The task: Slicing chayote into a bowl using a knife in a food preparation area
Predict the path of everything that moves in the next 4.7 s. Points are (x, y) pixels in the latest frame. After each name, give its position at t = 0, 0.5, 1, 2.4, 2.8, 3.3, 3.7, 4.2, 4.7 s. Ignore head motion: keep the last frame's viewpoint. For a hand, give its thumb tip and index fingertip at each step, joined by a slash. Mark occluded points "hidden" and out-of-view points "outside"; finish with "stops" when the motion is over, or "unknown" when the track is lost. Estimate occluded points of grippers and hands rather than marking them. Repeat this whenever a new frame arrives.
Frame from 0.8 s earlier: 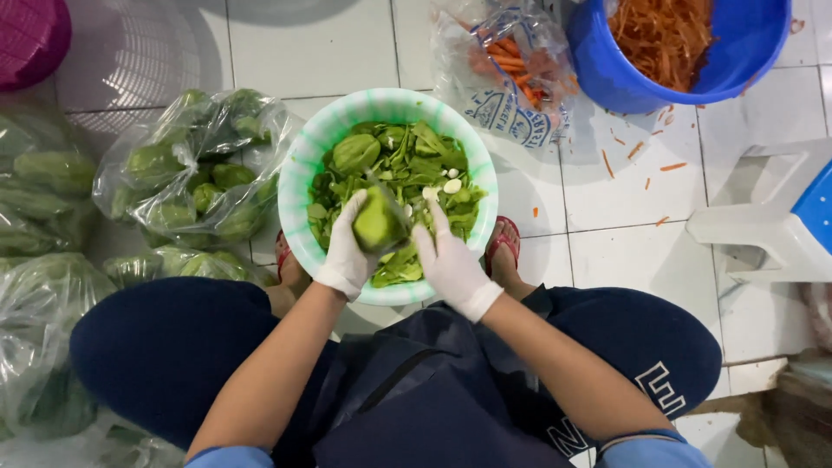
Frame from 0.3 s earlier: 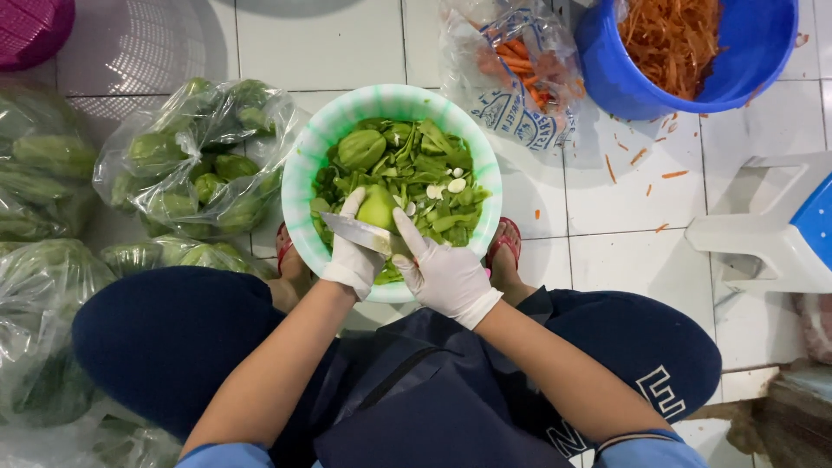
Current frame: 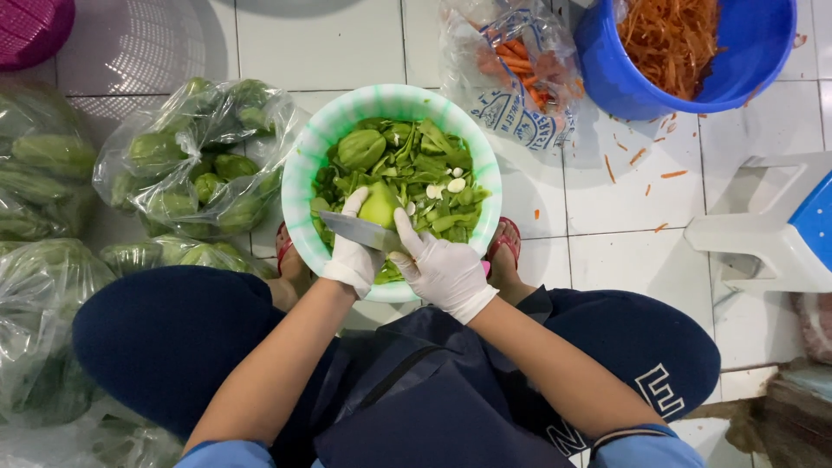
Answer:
partly peeled green chayote: (378, 213) (379, 209) (391, 218) (384, 211) (392, 206) (392, 213) (390, 218) (393, 224) (401, 238)
knife with pink handle: (387, 242) (405, 231) (398, 218) (393, 238) (392, 227) (398, 224) (397, 224) (403, 211) (416, 205)
left hand: (365, 194)/(380, 196) (367, 183)/(376, 186) (386, 193)/(391, 188) (371, 190)/(386, 196) (378, 186)/(390, 191) (385, 182)/(394, 187) (383, 189)/(390, 189) (378, 197)/(389, 196) (420, 230)/(415, 208)
right hand: (394, 257)/(395, 211) (417, 242)/(419, 201) (413, 238)/(411, 189) (410, 256)/(406, 210) (403, 247)/(411, 206) (403, 242)/(413, 207) (412, 244)/(416, 194) (419, 235)/(417, 186) (424, 222)/(423, 187)

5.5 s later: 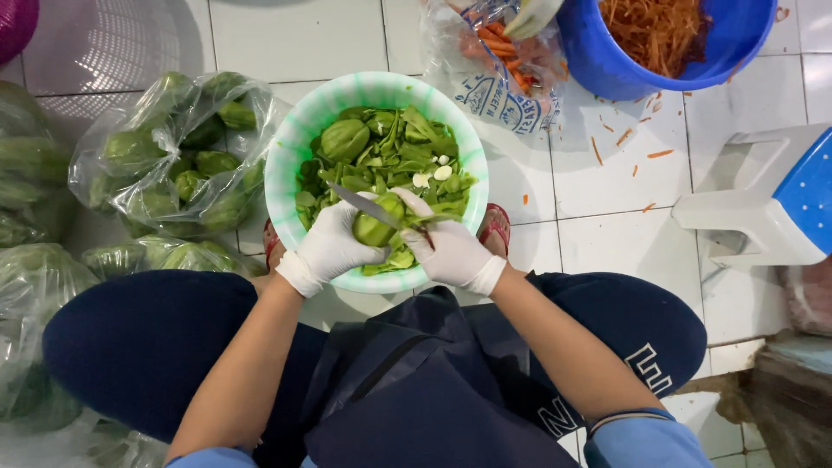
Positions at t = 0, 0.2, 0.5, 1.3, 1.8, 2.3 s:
partly peeled green chayote: (377, 221) (383, 225) (373, 220) (369, 202) (372, 209) (379, 211)
knife with pink handle: (397, 224) (388, 206) (416, 198) (381, 224) (388, 220) (403, 211)
left hand: (392, 258)/(385, 207) (399, 258)/(380, 209) (395, 248)/(382, 197) (350, 175)/(370, 182) (366, 184)/(379, 192) (363, 182)/(374, 187)
right hand: (402, 229)/(393, 184) (403, 223)/(403, 200) (424, 184)/(436, 233) (396, 239)/(391, 196) (404, 232)/(405, 185) (414, 221)/(410, 179)

